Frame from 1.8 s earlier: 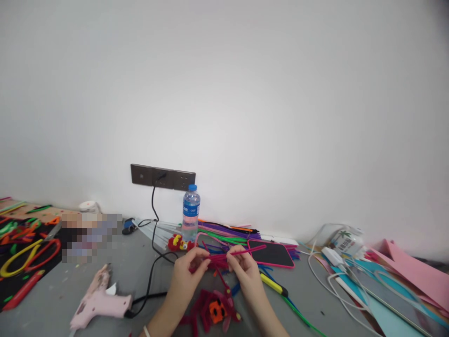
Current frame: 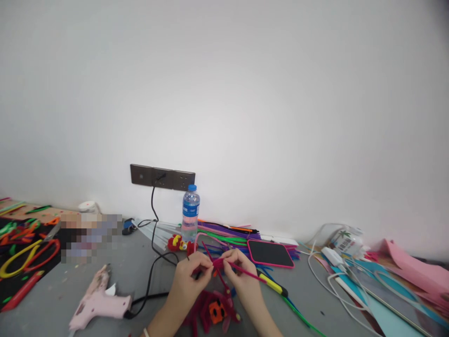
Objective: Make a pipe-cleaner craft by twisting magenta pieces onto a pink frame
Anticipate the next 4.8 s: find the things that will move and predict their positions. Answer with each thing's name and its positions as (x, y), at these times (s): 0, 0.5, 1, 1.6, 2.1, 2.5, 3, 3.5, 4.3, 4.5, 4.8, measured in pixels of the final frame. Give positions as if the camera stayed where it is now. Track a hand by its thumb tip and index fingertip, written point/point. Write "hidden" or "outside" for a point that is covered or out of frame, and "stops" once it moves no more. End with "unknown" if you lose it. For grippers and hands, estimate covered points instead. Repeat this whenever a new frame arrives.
left hand: (209, 266)/(211, 275) (210, 269)/(213, 279) (209, 264)/(211, 264) (210, 263)/(211, 263) (210, 264)/(211, 264) (210, 263)/(211, 266) (210, 266)/(212, 270) (208, 262)/(207, 272) (217, 263)/(212, 278) stops
right hand: (224, 261)/(229, 269) (224, 262)/(231, 269) (226, 258)/(229, 265) (226, 260)/(230, 269) (227, 265)/(231, 273) (227, 266)/(230, 273) (227, 262)/(230, 269) (231, 253)/(230, 255) (216, 267)/(219, 270) stops

